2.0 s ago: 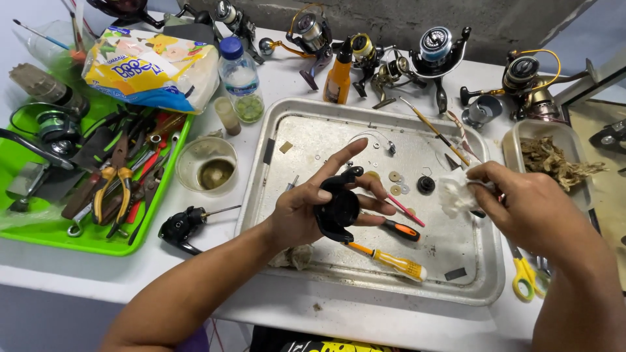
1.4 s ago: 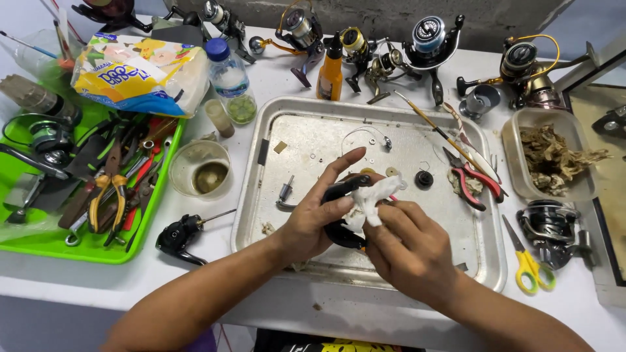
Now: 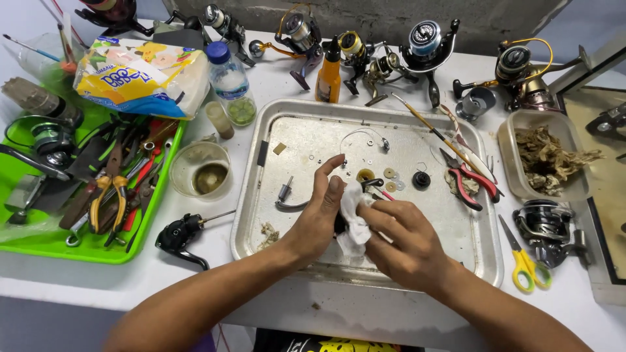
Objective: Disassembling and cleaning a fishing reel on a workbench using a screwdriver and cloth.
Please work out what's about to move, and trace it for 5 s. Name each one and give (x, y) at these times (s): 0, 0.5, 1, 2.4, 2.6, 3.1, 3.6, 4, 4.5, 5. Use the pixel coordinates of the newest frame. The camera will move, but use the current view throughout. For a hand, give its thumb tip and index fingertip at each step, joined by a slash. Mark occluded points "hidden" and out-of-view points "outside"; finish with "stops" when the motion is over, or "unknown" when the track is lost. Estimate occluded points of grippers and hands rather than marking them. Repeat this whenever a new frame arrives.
black reel rotor: (342, 217) (341, 216) (341, 208) (351, 232) (351, 223) (350, 226) (352, 210) (355, 216) (352, 200) (359, 222)
white tissue: (354, 217) (352, 221) (345, 221) (364, 195) (362, 206) (366, 198) (380, 231) (382, 204) (397, 192) (388, 233)
left hand: (337, 178)/(348, 158) (337, 188)/(346, 154) (324, 191)/(343, 149) (369, 241)/(357, 164) (373, 242)/(354, 157) (367, 236)/(353, 182) (366, 225)/(339, 181) (366, 226)/(345, 186) (370, 222)/(341, 144) (370, 276)/(367, 176)
right hand: (365, 229)/(367, 239) (361, 230)/(349, 207) (350, 238)/(342, 230) (364, 229)/(354, 217) (366, 234)/(361, 224) (379, 240)/(359, 216) (382, 272)/(373, 254) (384, 229)/(373, 208) (396, 196)/(395, 168) (366, 236)/(353, 221)

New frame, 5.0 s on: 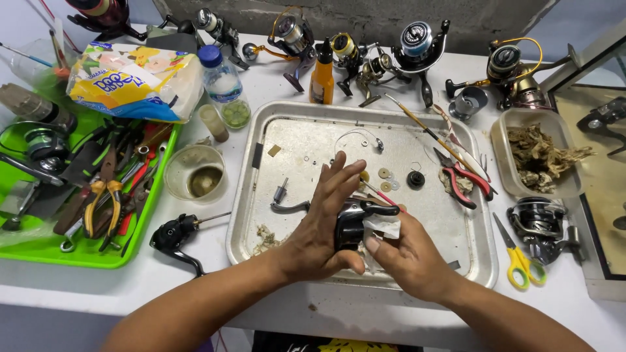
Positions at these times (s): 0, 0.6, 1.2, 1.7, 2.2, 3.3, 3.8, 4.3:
black reel rotor: (352, 222) (363, 222) (367, 227) (368, 235) (368, 229) (369, 225) (371, 225) (379, 225)
white tissue: (381, 233) (376, 215) (377, 217) (381, 230) (392, 227) (382, 217) (388, 211) (438, 193)
left hand: (364, 276)/(359, 176) (354, 222)/(363, 179) (367, 240)/(366, 180) (365, 245)/(369, 186) (366, 252)/(368, 193) (360, 228)/(371, 170) (363, 235)/(374, 179) (369, 251)/(376, 181)
right hand: (360, 236)/(347, 222) (357, 226)/(358, 204) (359, 228)/(356, 210) (364, 238)/(361, 223) (369, 228)/(368, 206) (372, 217)/(367, 200) (392, 209)/(377, 204) (429, 195)/(420, 180)

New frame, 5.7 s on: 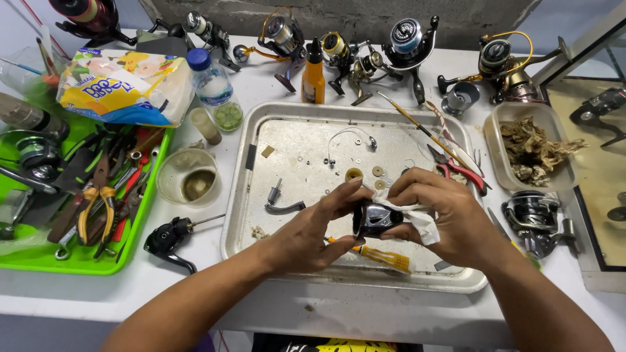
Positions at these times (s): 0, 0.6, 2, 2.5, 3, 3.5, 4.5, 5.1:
black reel rotor: (377, 219) (365, 210) (360, 220) (364, 219) (360, 219) (359, 221) (359, 215) (355, 198)
white tissue: (415, 216) (433, 222) (389, 220) (424, 210) (410, 209) (410, 203) (420, 202) (369, 202)
left hand: (356, 242)/(356, 181) (360, 242)/(361, 180) (355, 235)/(371, 190) (356, 240)/(370, 187) (350, 238)/(364, 185) (348, 243)/(361, 192) (354, 237)/(357, 183) (363, 230)/(347, 183)
right hand: (383, 238)/(391, 209) (400, 209)/(390, 196) (387, 205)/(387, 210) (397, 206)/(399, 209) (390, 210)/(378, 195) (384, 210)/(390, 192) (397, 204)/(418, 193) (371, 216)/(362, 202)

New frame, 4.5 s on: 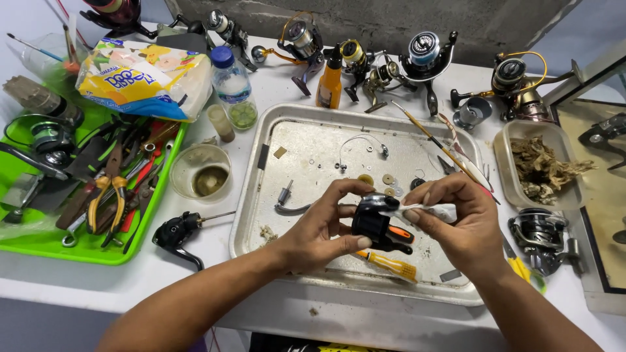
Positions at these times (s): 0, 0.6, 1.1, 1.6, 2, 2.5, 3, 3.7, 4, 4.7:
black reel rotor: (374, 221) (370, 204) (369, 207) (368, 203) (366, 201) (367, 205) (368, 207) (370, 207) (367, 197) (372, 211)
white tissue: (433, 211) (385, 209) (398, 224) (389, 211) (388, 209) (403, 224) (402, 224) (421, 205) (420, 213) (391, 219)
left hand: (367, 242)/(373, 189) (376, 236)/(363, 188) (380, 239)/(362, 190) (376, 236)/(362, 187) (375, 234)/(360, 186) (375, 232)/(359, 184) (368, 227)/(357, 193) (378, 231)/(360, 191) (374, 230)/(356, 171) (381, 245)/(372, 185)
right hand: (410, 212)/(433, 202) (386, 223)/(378, 208) (387, 221)/(389, 207) (383, 228)/(378, 212) (384, 221)/(380, 204) (380, 214)/(391, 203) (381, 214)/(391, 214) (398, 194)/(405, 196) (403, 207)/(408, 197) (398, 222)/(382, 218)

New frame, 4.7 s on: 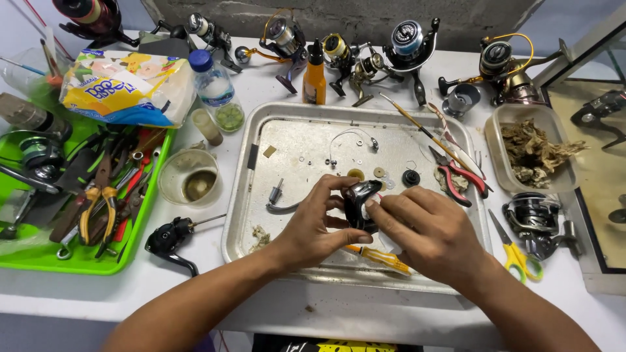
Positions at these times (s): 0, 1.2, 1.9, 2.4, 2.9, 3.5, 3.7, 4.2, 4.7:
black reel rotor: (360, 205) (353, 206) (350, 195) (330, 191) (332, 211) (340, 235) (341, 242) (341, 225) (336, 216)
white tissue: (378, 213) (404, 211) (388, 242) (396, 197) (352, 243) (369, 263) (382, 251) (368, 256) (367, 227)
left hand: (370, 239)/(358, 180) (342, 213)/(355, 174) (344, 206)/(349, 170) (317, 187)/(335, 158) (334, 194)/(345, 168) (349, 218)/(364, 209) (355, 227)/(372, 227) (348, 209)/(372, 209) (347, 200)/(366, 201)
right hand: (384, 215)/(368, 212) (391, 214)/(384, 206) (407, 242)/(374, 244) (388, 199)/(377, 195) (343, 231)/(333, 228) (362, 249)/(356, 252) (380, 242)/(375, 238) (367, 251)/(354, 242) (365, 232)/(364, 227)

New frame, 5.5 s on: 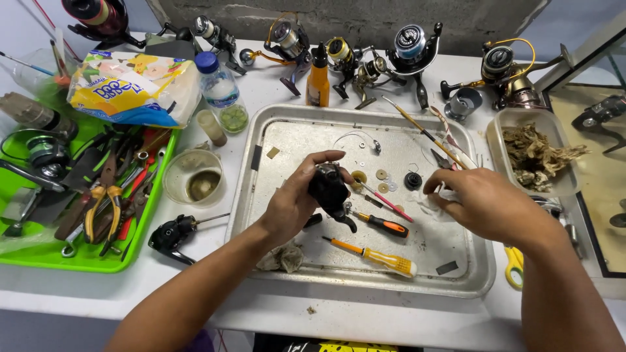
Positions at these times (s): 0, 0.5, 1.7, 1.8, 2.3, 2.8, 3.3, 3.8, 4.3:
black reel rotor: (330, 192) (342, 249) (344, 217) (347, 219) (356, 225) (351, 219) (301, 167) (329, 191) (338, 216)
white tissue: (437, 203) (391, 196) (419, 206) (429, 230) stops
small pink-handled brush: (391, 204) (391, 204) (391, 204) (391, 204) (391, 204) (391, 204) (377, 195) (380, 180) (442, 212)
left hand: (310, 167)/(342, 157) (324, 201)/(387, 202) (356, 243)/(368, 177) (360, 245)/(373, 185) (371, 247)/(370, 195) (362, 231)/(363, 190) (305, 158)/(306, 136) (347, 213)/(330, 165) (350, 218)/(347, 189)
right hand: (431, 205)/(429, 198) (370, 203)/(370, 193) (421, 223)/(429, 200) (406, 217)/(409, 187) (380, 244)/(378, 234) (401, 226)/(403, 221) (384, 218)/(387, 203) (388, 194)/(392, 190) (449, 233)/(447, 217)

